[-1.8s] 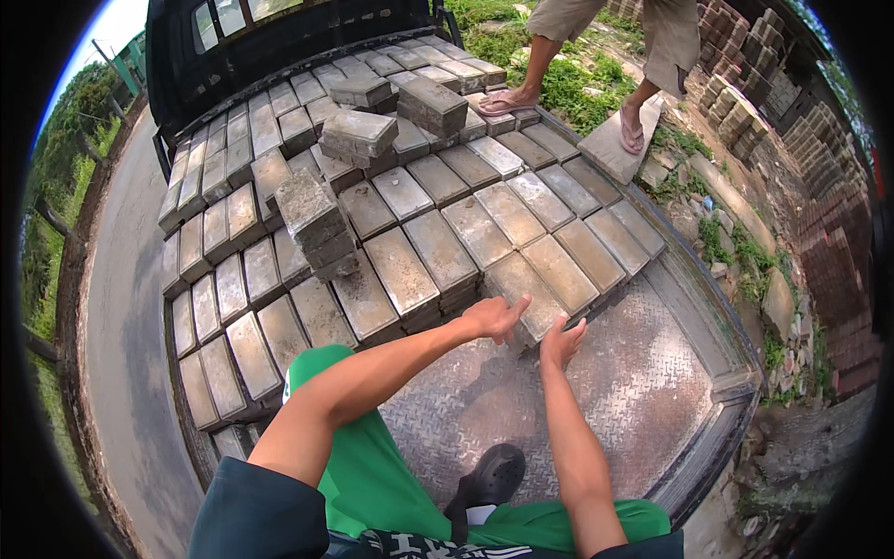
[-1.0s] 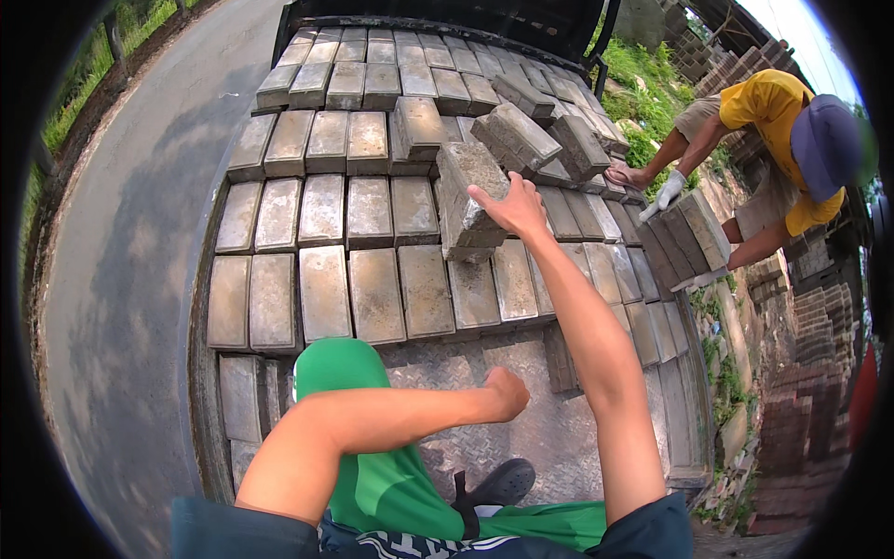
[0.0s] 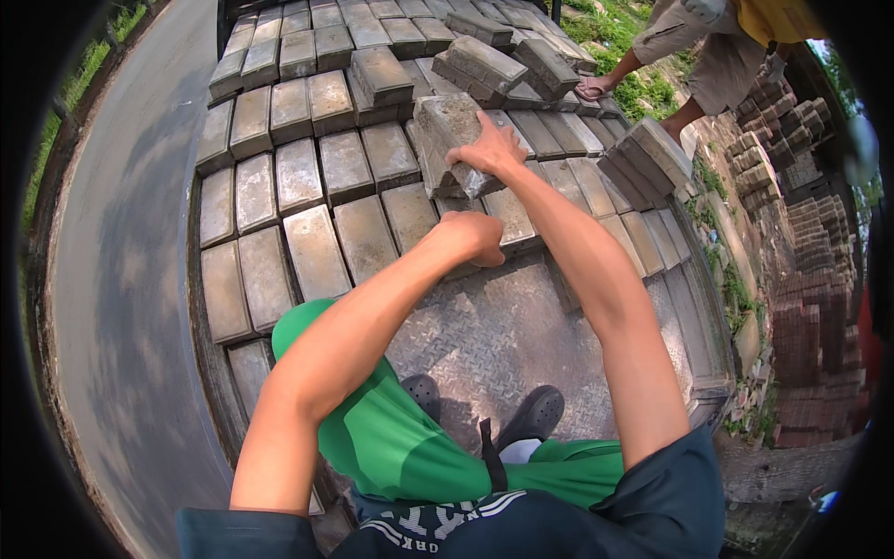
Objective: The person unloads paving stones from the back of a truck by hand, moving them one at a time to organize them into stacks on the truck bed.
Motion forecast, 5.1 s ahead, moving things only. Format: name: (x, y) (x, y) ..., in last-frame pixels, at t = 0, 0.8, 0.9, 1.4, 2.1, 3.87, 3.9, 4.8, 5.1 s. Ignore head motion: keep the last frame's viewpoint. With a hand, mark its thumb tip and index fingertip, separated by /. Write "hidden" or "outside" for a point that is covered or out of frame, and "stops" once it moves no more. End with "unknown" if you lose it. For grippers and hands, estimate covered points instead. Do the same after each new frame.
gray paving stone with brown stains: (455, 140) (539, 333) (536, 335) (543, 331) (539, 311) hidden hidden (552, 289) hidden
gray paving stone with tan center: (429, 164) (429, 164) (429, 164) (429, 164) (429, 164) (440, 133) (442, 133) (511, 207) (553, 285)
left hand: (490, 260)/(474, 249) (501, 255)/(486, 234) (495, 259)/(479, 238) (517, 273)/(507, 250) (532, 283)/(524, 262) (541, 275)/(552, 266) (543, 273)/(554, 264) (465, 260)/(461, 259) (490, 267)/(484, 258)
right hand: (452, 164)/(485, 113) (533, 350)/(562, 322) (529, 355)/(560, 328) (536, 344)/(571, 361) (530, 337)/(557, 355) (418, 154)/(465, 122) (420, 154)/(467, 122) (515, 228)/(539, 196) (551, 307)/(574, 281)

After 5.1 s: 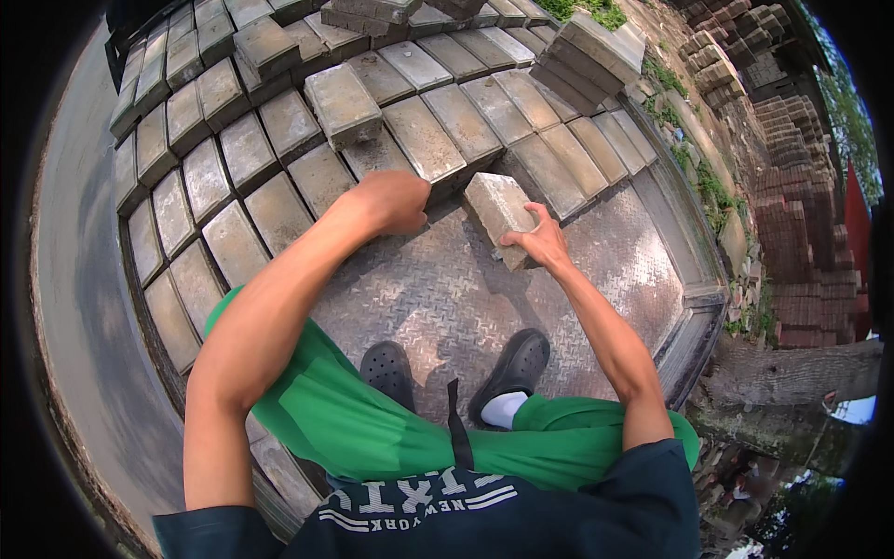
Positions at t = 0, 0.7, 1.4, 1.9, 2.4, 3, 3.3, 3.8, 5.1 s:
gray paving stone with tan center: (503, 217) (504, 229) (485, 215) (478, 215) (464, 211) (492, 210) (505, 199) stops
gray paving stone with pale patches: (344, 105) (344, 105) (344, 105) (344, 105) (344, 105) (344, 105) (344, 105) (343, 103) (477, 207)
left hand: (413, 217)/(407, 208) (477, 226)/(458, 208) (497, 215)/(465, 201) (489, 210)/(466, 197) (430, 203)/(424, 210) (453, 191)/(462, 196) (473, 196)/(439, 206) (338, 93)/(325, 101) (434, 210)/(477, 172)
right hand: (503, 242)/(526, 207) (501, 260)/(533, 268) (494, 250)/(511, 252) (490, 247)/(511, 254) (504, 273)/(502, 274) (496, 245)/(508, 249) (507, 243)/(532, 245) (384, 137)/(385, 154) (482, 249)/(503, 196)

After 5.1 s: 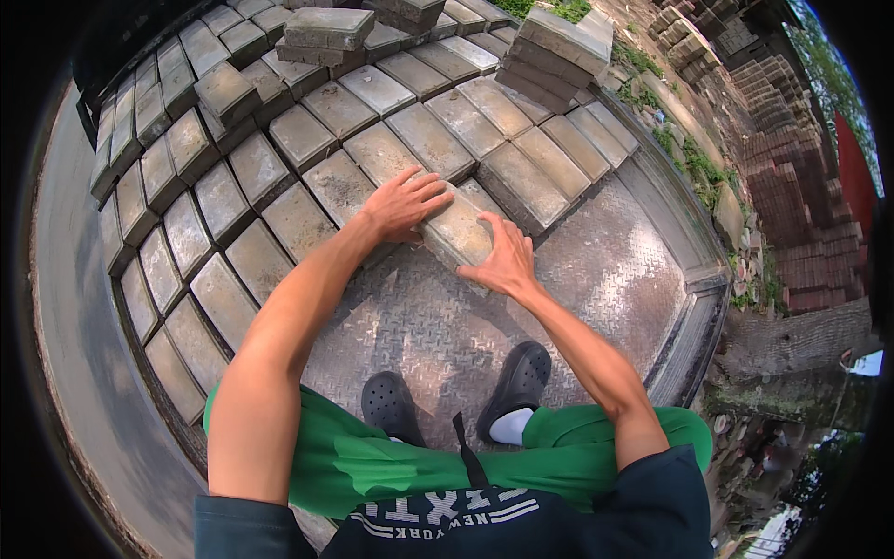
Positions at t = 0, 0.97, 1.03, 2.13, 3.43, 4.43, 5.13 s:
gray paving stone with pale patches: (454, 229) (483, 216) (484, 216) (490, 209) stops
light gray paving stone: (566, 39) (566, 39) (566, 39) (565, 38) (532, 342) (467, 295) (459, 274)
left hand: (412, 236)/(450, 192) (475, 198)/(453, 221) (473, 198)/(455, 222) (490, 197)/(432, 206) (408, 276)/(416, 289) (467, 306)/(440, 296) (454, 281)/(435, 273)
right hand: (465, 270)/(480, 213) (553, 222)/(542, 232) (554, 219)/(541, 229) (562, 57)/(573, 16) (544, 362)/(536, 306) (484, 318)/(501, 326) (473, 305)/(472, 305)

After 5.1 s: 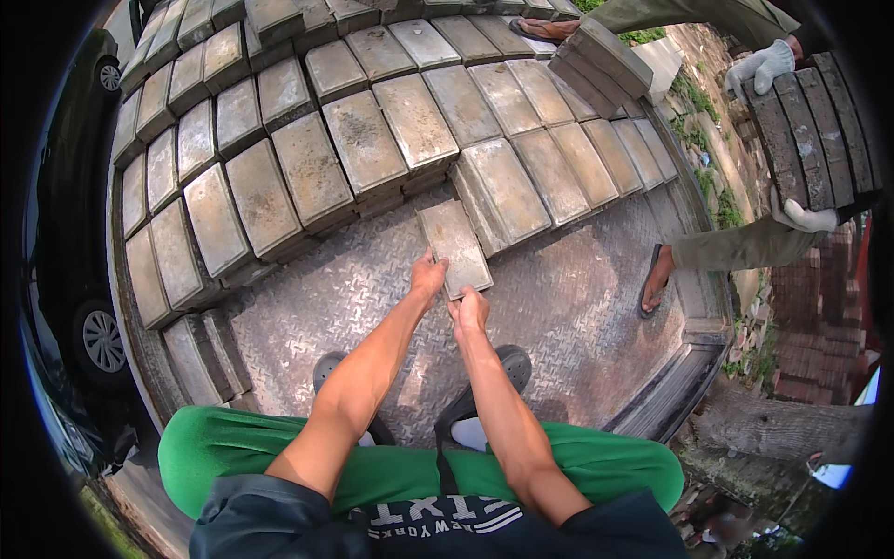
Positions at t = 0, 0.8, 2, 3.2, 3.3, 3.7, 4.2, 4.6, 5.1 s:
light gray paving stone: (455, 249) (457, 248) (447, 230) stops
brownish gray paving stone with dirt specks: (810, 137) (810, 137) (810, 137) (810, 137) (810, 137) (810, 137) (810, 137) (810, 137) (681, 236)
left hand: (448, 255)/(432, 242) (439, 221)/(419, 196) (434, 230)/(409, 212) (611, 16)/(581, 60) outside/(591, 33) (571, 114)/(525, 131) (447, 309)/(437, 267) (469, 296)/(457, 261) (395, 271)/(379, 240)
right hand: (461, 285)/(461, 285) (441, 299)/(470, 290) (450, 278)/(467, 260) (535, 378)/(544, 357) (552, 382)/(562, 362) (549, 375)/(562, 355) (571, 315)/(594, 287) (665, 252)/(699, 226) (660, 271)/(694, 231)

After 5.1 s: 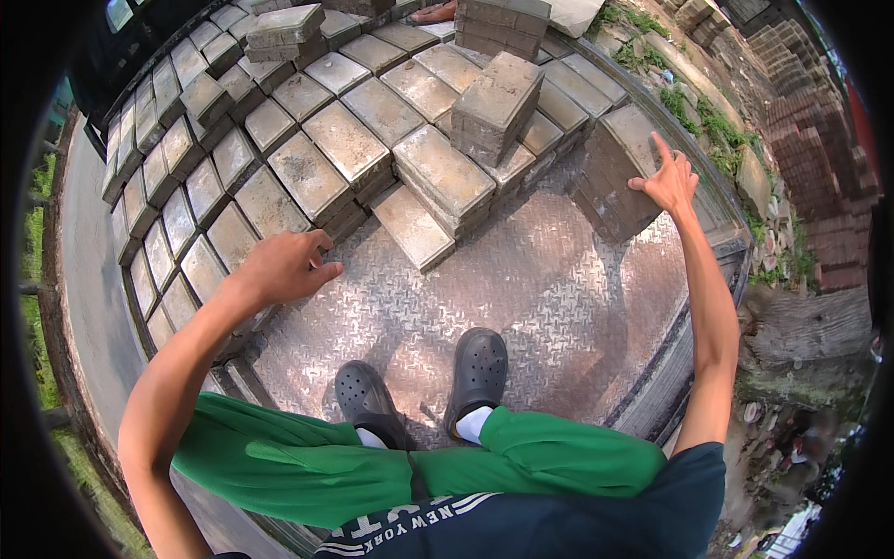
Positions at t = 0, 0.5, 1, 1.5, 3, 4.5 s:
brownish gray paving stone with dirt specks: (636, 145) (518, 295) (413, 238) (414, 227) (399, 211) (399, 211)
smooth gray paving stone: (619, 168) (619, 168) (619, 168) (619, 168) (624, 160) (455, 280)
left hand: (338, 271)/(324, 250) (405, 269)/(388, 264) (377, 225)/(375, 242) (413, 226)/(382, 230) (371, 226)/(385, 223) (354, 249)/(354, 257)
right hand: (634, 191)/(654, 137) (534, 329)/(533, 266) (415, 282)/(434, 227) (420, 278)/(454, 267) (616, 194)/(648, 155) (456, 325)/(471, 279)

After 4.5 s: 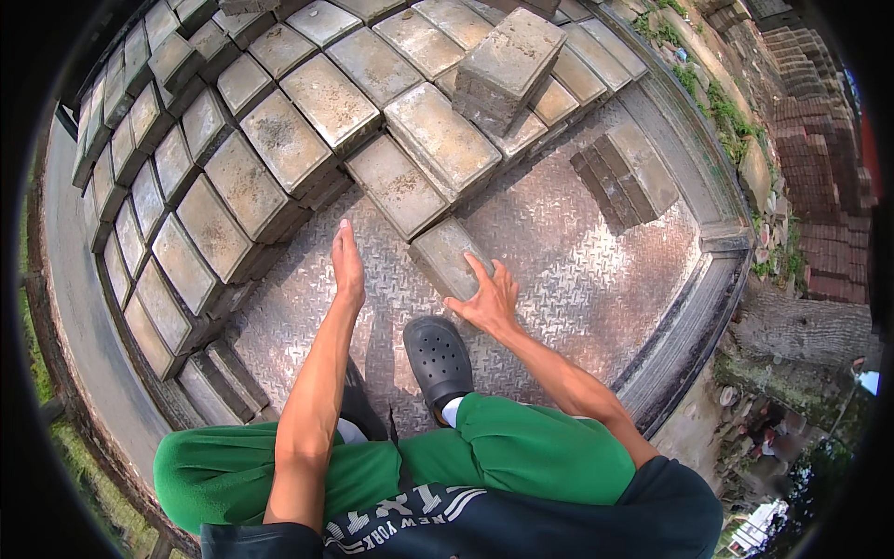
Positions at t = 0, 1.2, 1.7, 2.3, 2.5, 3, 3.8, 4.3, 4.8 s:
smooth gray paving stone: (453, 259) (466, 288) (391, 226) (397, 159) (392, 164) (392, 171) stops
stack of three gray paving stones: (507, 70) (507, 70) (507, 70) (507, 70) (507, 70) (510, 74) (520, 79) (459, 173) (400, 308)
left hand: (342, 221)/(341, 226) (345, 240)/(360, 249) (344, 235)/(336, 238) (413, 188)/(381, 179) (405, 189)/(376, 181) (401, 191)/(363, 183) (359, 253)/(369, 264) (366, 244)/(374, 249) (305, 269)/(317, 275)
right hand: (451, 304)/(469, 256) (499, 322)/(493, 261) (415, 259)/(429, 197) (415, 214)/(419, 178) (406, 229)/(408, 184) (523, 33)/(573, 40) (503, 59)/(561, 28) (450, 187)/(477, 100) (396, 324)/(397, 244)

